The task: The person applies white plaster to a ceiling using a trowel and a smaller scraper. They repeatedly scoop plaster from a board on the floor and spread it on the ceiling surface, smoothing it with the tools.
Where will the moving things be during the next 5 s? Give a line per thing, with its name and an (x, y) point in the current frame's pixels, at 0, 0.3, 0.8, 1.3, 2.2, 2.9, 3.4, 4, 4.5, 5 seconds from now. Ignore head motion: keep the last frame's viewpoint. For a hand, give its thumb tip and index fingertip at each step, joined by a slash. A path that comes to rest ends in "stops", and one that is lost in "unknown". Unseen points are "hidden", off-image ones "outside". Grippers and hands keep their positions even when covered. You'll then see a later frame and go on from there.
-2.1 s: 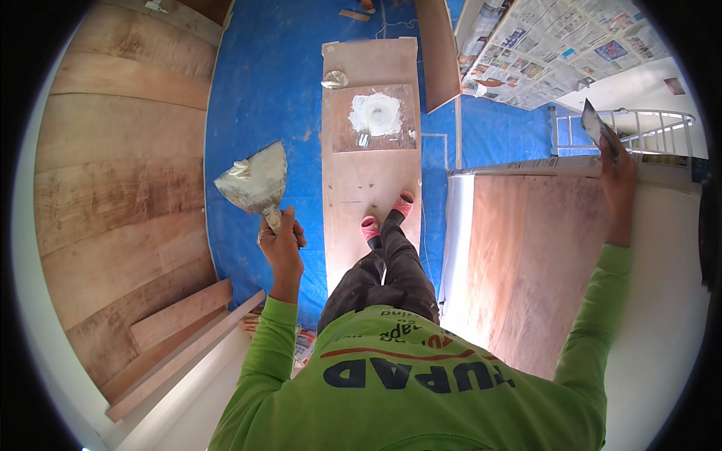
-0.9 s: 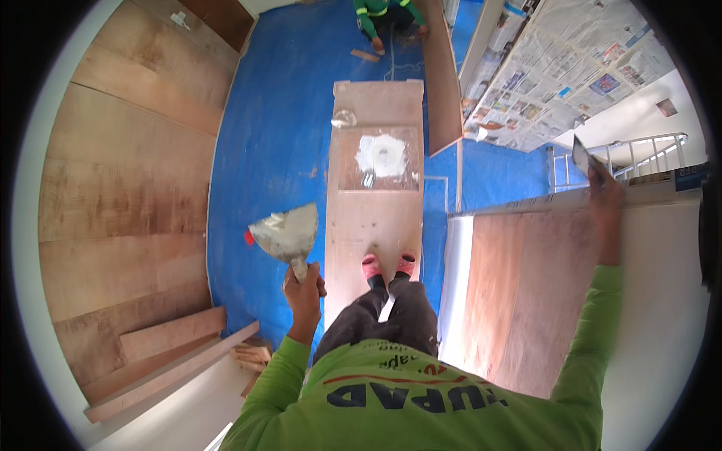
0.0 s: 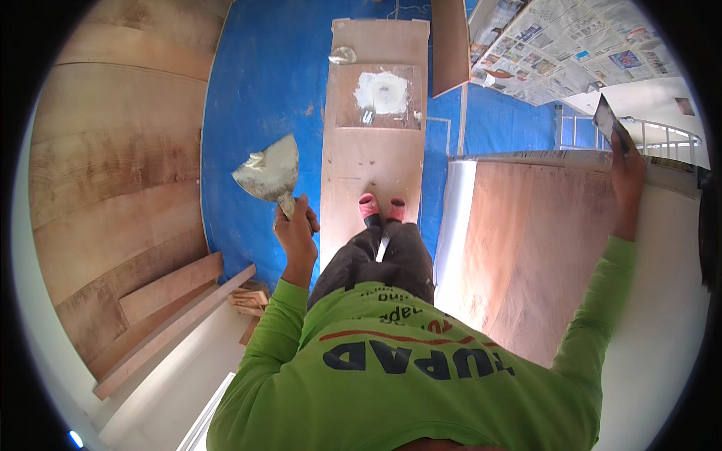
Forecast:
wide putty knife with handle: (271, 176) (270, 173) (293, 145) (350, 106) (377, 127) (434, 124) (504, 82) hidden hidden hidden
small rectangular metal scraper: (609, 123) (608, 124) (605, 144) (427, 158) (455, 134) (472, 160) (584, 157) hidden hidden hidden
left hand: (303, 197)/(300, 203) (301, 192)/(297, 199) (326, 173)/(322, 174) (352, 144)/(349, 117) (313, 136)/(352, 133) (369, 156)/(370, 139) (387, 124)/(412, 110) unknown
right hand: (613, 134)/(616, 128) (611, 133)/(614, 126) (609, 153)/(610, 141) (465, 156)/(442, 140) (474, 174)/(453, 123) (491, 156)/(473, 120) (541, 186)/(592, 127) unknown

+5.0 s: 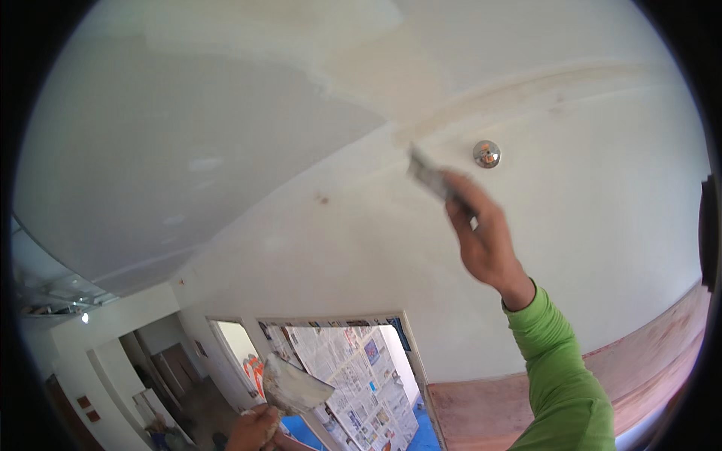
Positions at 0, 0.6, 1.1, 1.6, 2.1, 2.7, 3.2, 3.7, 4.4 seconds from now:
wide putty knife with handle: (292, 390) (295, 422) (285, 449) (292, 443) (292, 449) (295, 448) (296, 449) (273, 428) (282, 413)
small rectangular metal scraper: (435, 182) (411, 51) (359, 64) (349, 86) (359, 68) (369, 74) (353, 76) (272, 177) (302, 350)
left hand: (278, 412)/(280, 421) (284, 440)/outside outside outside outside outside outside outside (266, 440)/(281, 447)
right hand: (453, 209)/(439, 179) (415, 75)/(417, 38) (347, 95)/(363, 51) (358, 121)/(359, 75) (348, 103)/(365, 56) (371, 111)/(379, 66) (345, 106)/(362, 59) (291, 211)/(278, 175) (325, 355)/(298, 358)

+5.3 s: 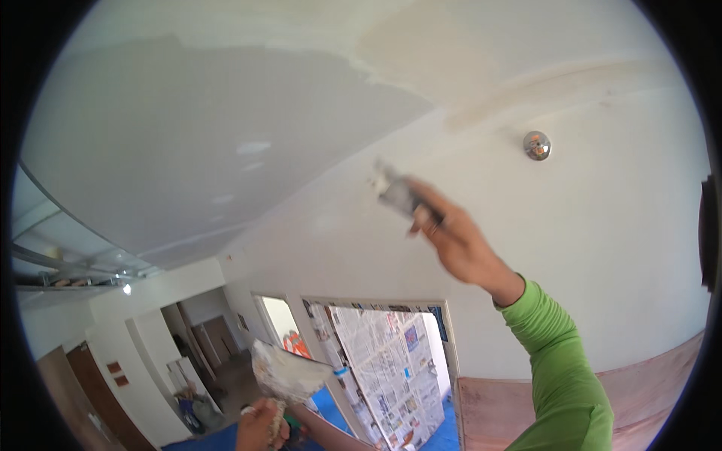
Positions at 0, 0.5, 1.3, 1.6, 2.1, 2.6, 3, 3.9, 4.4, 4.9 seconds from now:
wide putty knife with handle: (288, 377) (287, 396) (282, 411) (285, 411) (277, 415) (298, 391) (317, 392) (306, 431) (289, 434) (277, 444)
small rectangular metal scraper: (404, 194) (442, 21) (362, 81) (435, 26) (346, 87) (329, 330) (354, 330) (420, 205) (430, 12) (362, 56)
left hand: (274, 401)/(281, 409) (273, 421)/(281, 430) (270, 432)/outside (274, 430)/(288, 442) (276, 444)/(279, 450) (269, 424)/(287, 426) (306, 428)/(319, 436) outside/(310, 447) outside outside
right hand: (419, 220)/(404, 190) (444, 54)/(455, 4) (372, 118)/(370, 65) (433, 47)/outside (342, 117)/(347, 69) (345, 338)/(312, 325) (372, 342)/(344, 325) (435, 230)/(419, 197) (426, 55)/outside (348, 90)/(361, 38)

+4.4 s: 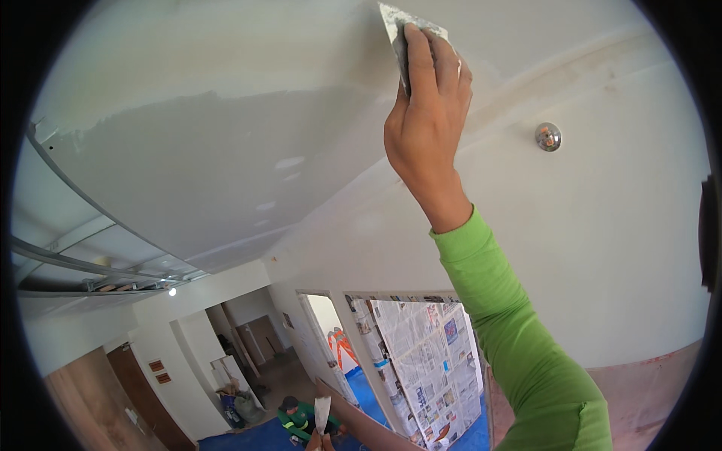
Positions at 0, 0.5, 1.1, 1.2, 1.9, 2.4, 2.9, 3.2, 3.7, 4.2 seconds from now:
wide putty knife with handle: (323, 415) (312, 425) (317, 419) (319, 420) (300, 405) (328, 383) (331, 386) (345, 392) (332, 412) (301, 436)
small rectangular metal scraper: (406, 43) (364, 84) (406, 53) (403, 48) (308, 183) (347, 342) (380, 366) (392, 360) (393, 78) (358, 52)
left hand: (328, 440)/(321, 431) outside/(309, 441) (323, 445)/(316, 439) (322, 443)/(318, 438) (299, 429)/(308, 427) (305, 406)/(319, 404) (338, 408)/(327, 393) (339, 425)/(335, 403) (336, 438)/(336, 435) outside
right hand: (412, 80)/(409, 27) (358, 113)/(358, 70) (409, 78)/(413, 28) (408, 72)/(410, 21) (333, 212)/(311, 176) (384, 349)/(342, 350) (395, 346)/(377, 360) (405, 339)/(385, 357) (410, 115)/(401, 65) (368, 80)/(367, 24)

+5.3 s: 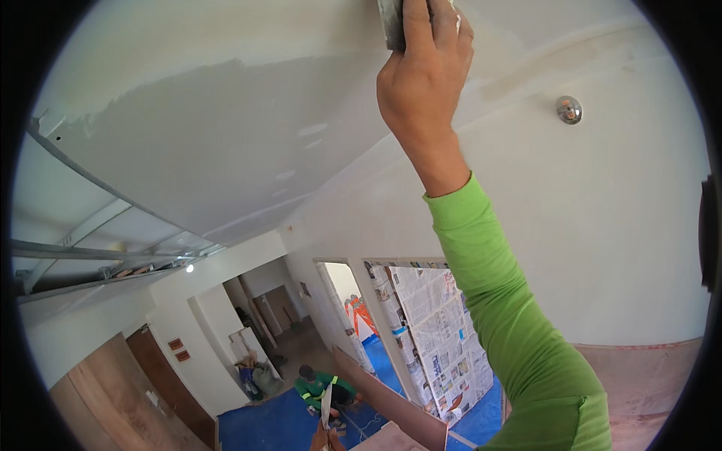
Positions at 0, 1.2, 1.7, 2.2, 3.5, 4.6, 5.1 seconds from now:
wide putty knife with handle: (326, 406) (384, 400) (398, 427) outside outside outside outside
small rectangular metal scraper: (399, 18) (403, 368) (474, 410) (548, 444) (522, 441) (567, 333) (570, 343)
left hand: (333, 433)/(328, 428) (364, 427)/(378, 427) (405, 448)/(406, 445) outside outside outside outside
right hand: (414, 36)/outside (422, 380)/(393, 372) (477, 412)/(470, 410) (541, 442)/(542, 444) (521, 438)/(524, 437) (564, 330)/(562, 317) (567, 340)/(565, 330)

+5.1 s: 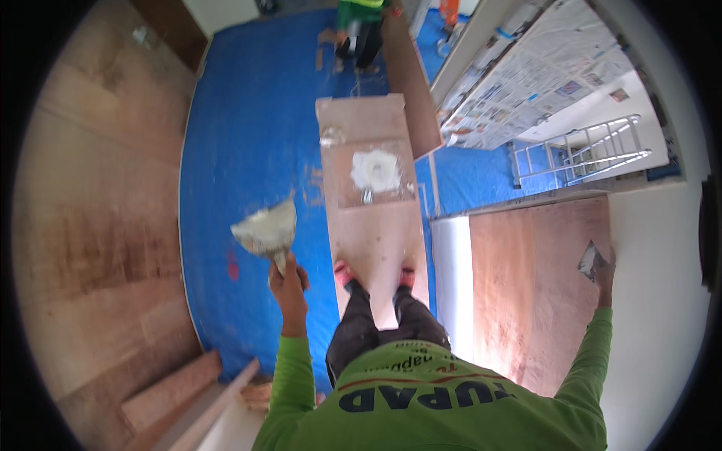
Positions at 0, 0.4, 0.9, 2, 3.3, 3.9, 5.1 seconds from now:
wide putty knife with handle: (269, 232) (270, 228) (300, 267) (342, 168) (350, 132) (427, 100) (535, 240)
small rectangular metal scraper: (591, 263) (579, 255) (571, 267) (578, 277) (574, 257) (575, 238) (590, 337)
left hand: (290, 253)/(292, 256) (293, 250)/(295, 250) (316, 308)/(315, 302) (346, 203)/(345, 206) (349, 167)/(349, 173) (403, 131)/(405, 156) (475, 220)/(527, 220)
right hand: (594, 259)/(601, 250) (583, 255)/(586, 251) (576, 270)/(576, 266) (581, 283)/(580, 282) (575, 261)/(573, 262) (580, 241)/(581, 238) (604, 345)/(598, 322)

